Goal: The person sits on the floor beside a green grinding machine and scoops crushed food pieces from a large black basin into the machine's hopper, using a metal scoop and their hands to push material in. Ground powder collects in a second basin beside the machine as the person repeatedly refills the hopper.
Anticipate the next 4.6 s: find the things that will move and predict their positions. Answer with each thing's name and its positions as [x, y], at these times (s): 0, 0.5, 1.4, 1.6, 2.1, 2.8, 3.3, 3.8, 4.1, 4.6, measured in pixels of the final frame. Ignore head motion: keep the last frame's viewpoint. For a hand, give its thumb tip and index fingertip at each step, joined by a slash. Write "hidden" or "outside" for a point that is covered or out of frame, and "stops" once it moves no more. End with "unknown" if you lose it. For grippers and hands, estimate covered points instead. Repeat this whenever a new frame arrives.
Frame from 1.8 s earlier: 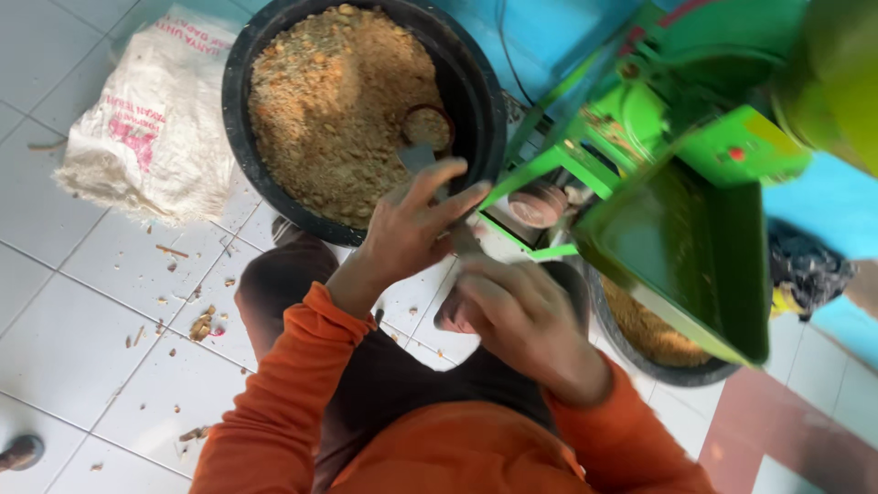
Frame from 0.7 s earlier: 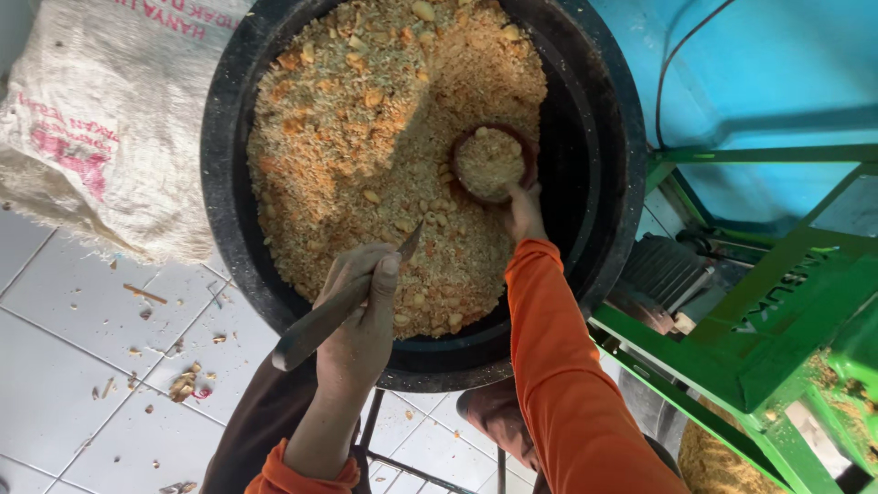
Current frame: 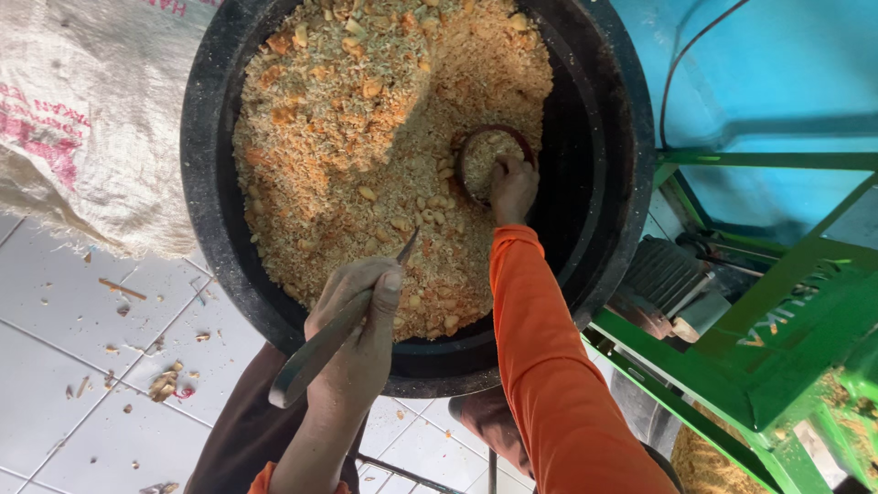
long flat metal scraper: [346, 322] [363, 320] [359, 328] [354, 326] [360, 335] [344, 333] [348, 332] [363, 318] [360, 315] [340, 320]
black bowl with red interior: [494, 165] [502, 174] [516, 128] [462, 144] [512, 149] [490, 229] [489, 250] [489, 250] [489, 250] [475, 219]
left hand: [396, 276]/[394, 270] [413, 280]/[410, 272] [409, 284]/[407, 277] [402, 283]/[401, 277] [407, 292]/[407, 285] [392, 295]/[393, 288] [402, 290]/[400, 282] [414, 281]/[410, 275] [411, 281]/[409, 274] [390, 283]/[393, 276]
right hand: [494, 158]/[499, 149] [664, 148]/[695, 144] [500, 153]/[540, 110] [453, 174]/[473, 123] [518, 178]/[504, 133] [495, 230]/[509, 182] [457, 270]/[460, 265] [454, 275]/[456, 266] [642, 197]/[618, 187] [467, 209]/[485, 179]

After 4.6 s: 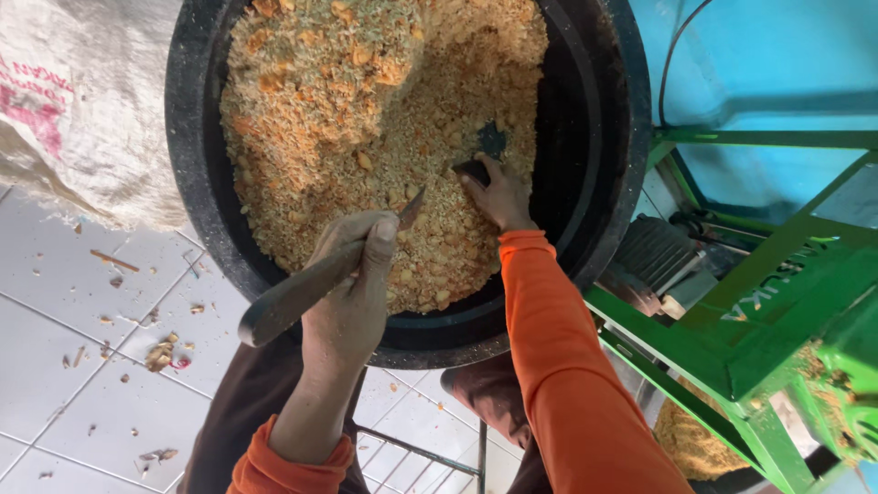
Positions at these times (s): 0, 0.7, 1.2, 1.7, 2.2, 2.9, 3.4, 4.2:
long flat metal scraper: [336, 268] [325, 307] [345, 292] [345, 286] [351, 279] [321, 252] [301, 224] [434, 236]
black bowl with red interior: [471, 181] [480, 184] [480, 184] [480, 184] [480, 191] [479, 198] [474, 262] [551, 403]
left hand: [386, 232]/[389, 227] [376, 249]/[377, 243] [397, 242]/[398, 240] [399, 244]/[400, 239] [402, 234]/[404, 230] [360, 224]/[358, 223] [338, 217]/[333, 209] [556, 334]/[539, 220]
right hand: [462, 176]/[481, 146] [499, 106]/[502, 101] [577, 93]/[587, 82] [470, 143]/[478, 134] [415, 167]/[421, 155] [495, 203]/[493, 165] [499, 250]/[499, 215] [591, 299]/[556, 256]

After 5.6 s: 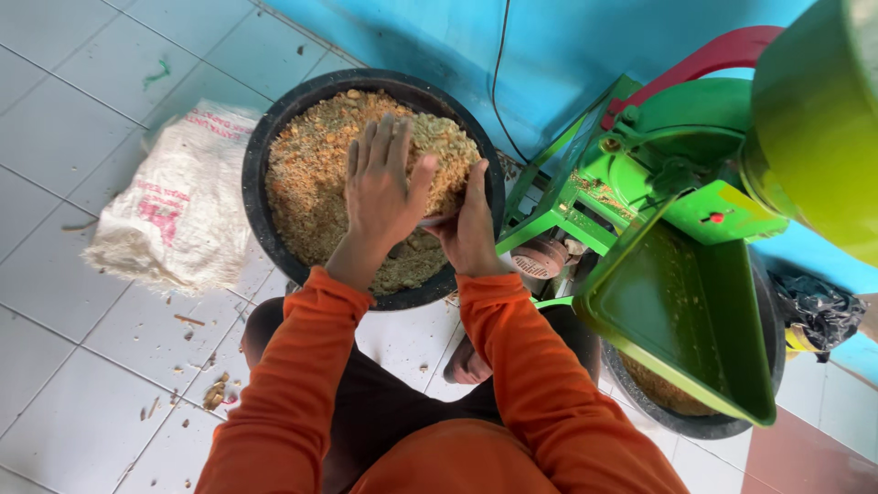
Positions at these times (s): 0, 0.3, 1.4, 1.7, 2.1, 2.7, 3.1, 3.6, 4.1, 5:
black bowl with red interior: [431, 173] [440, 197] [763, 309] [796, 330] [866, 328] outside outside [834, 273] [808, 249] [592, 184]
left hand: [427, 159]/[404, 118] [431, 153]/[403, 107] [678, 171]/[663, 194] [683, 167]/[678, 204] [676, 179]/[694, 218] [680, 202]/[697, 220] [687, 275]/[708, 219] [671, 221]/[659, 234] [653, 206]/[638, 227] [490, 159]/[493, 199]
right hand: [484, 166]/[445, 153] [493, 168]/[445, 157] [838, 280]/[759, 249] [784, 281]/[785, 252] [698, 307]/[775, 257] [707, 350]/[810, 319] [756, 376]/[877, 347] [784, 311]/[767, 274] [654, 282]/[650, 262] [581, 257]/[669, 196]

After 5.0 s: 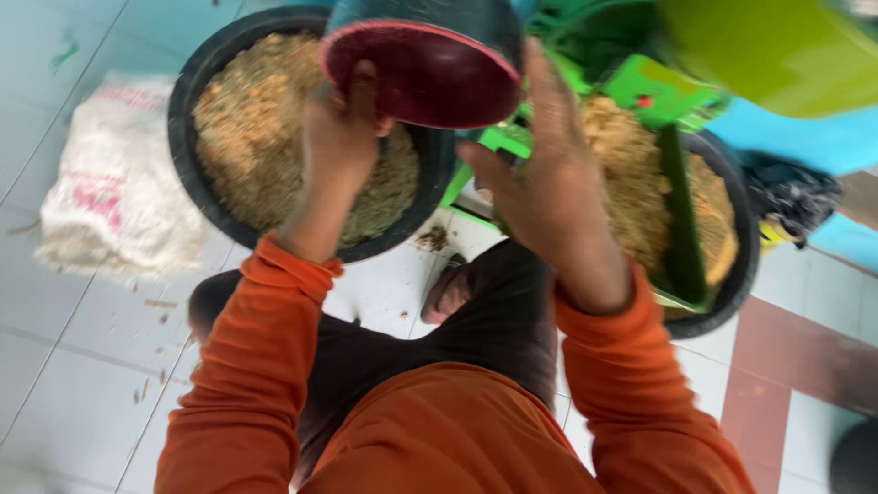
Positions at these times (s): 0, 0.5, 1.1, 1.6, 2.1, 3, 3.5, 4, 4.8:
long flat metal scraper: hidden hidden [350, 166] [318, 169] [207, 208] [211, 199] stops
black bowl with red interior: [424, 58] [308, 148] [189, 127] [160, 134] [149, 133] [384, 125] [336, 127] [337, 126] [388, 140]
left hand: [366, 66]/[387, 115] [287, 157]/[303, 179] [177, 157]/[205, 168] [161, 169]/[186, 174] [152, 169]/[178, 175] [320, 170]/[294, 179] [327, 173]/[300, 177] [331, 179]/[303, 177] [348, 182]/[323, 174]
right hand: [473, 160]/[540, 68] [334, 144]/[347, 114] [345, 198]/[353, 206] [346, 212]/[353, 189] [214, 232]/[216, 212] [377, 122]/[418, 120] [340, 145]/[339, 105] [346, 145]/[339, 107] [396, 155]/[387, 117]

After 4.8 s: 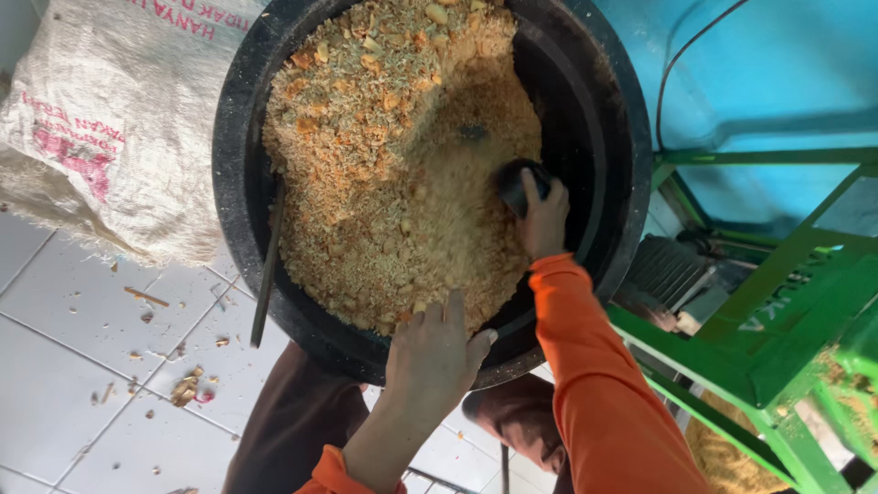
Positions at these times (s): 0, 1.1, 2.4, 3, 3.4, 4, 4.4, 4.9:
black bowl with red interior: [523, 187] [484, 206] [508, 228] [486, 238] [495, 274] [525, 430] outside outside
left hand: [490, 336]/[452, 287] [489, 343]/[454, 287] [480, 349]/[447, 293] [465, 307]/[435, 259] [523, 292]/[488, 221] outside/[633, 357] unknown
right hand: [522, 208]/[538, 159] [496, 234]/[495, 189] [513, 188]/[523, 203] [542, 233]/[507, 217] [567, 264]/[520, 236] [658, 414]/[592, 347] outside outside

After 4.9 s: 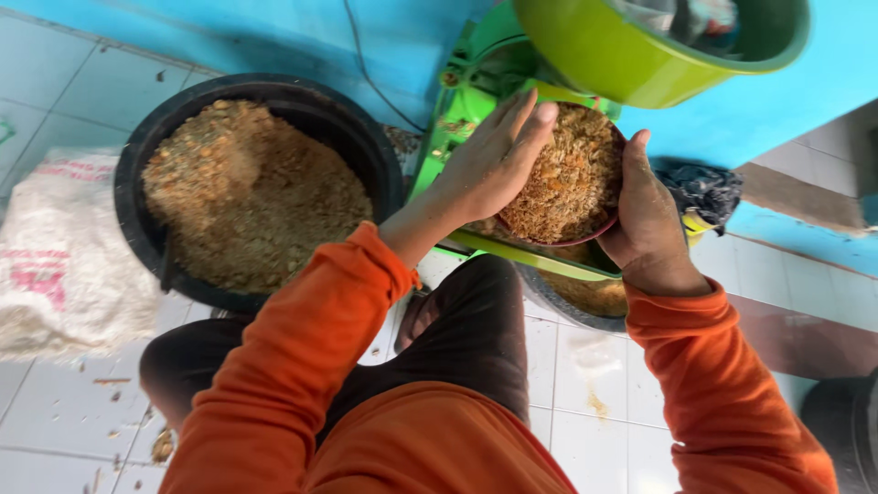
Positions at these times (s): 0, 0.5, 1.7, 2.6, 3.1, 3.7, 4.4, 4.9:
black bowl with red interior: [562, 174] [575, 168] [584, 156] [601, 160] [604, 158] [606, 168] [610, 162] [617, 159]
left hand: [544, 134]/[547, 81] [548, 102]/[539, 100] [517, 105]/[529, 111] [528, 161]/[534, 134] [522, 160]/[533, 113] [524, 175]/[535, 141] [531, 158]/[550, 122] [533, 169]/[544, 124]
right hand: [644, 131]/[588, 119] [647, 140]/[640, 120] [580, 173]/[600, 139] [607, 176]/[636, 143] [586, 188]/[617, 155] [589, 205]/[622, 170] [596, 222]/[632, 183] [613, 231]/[650, 191]

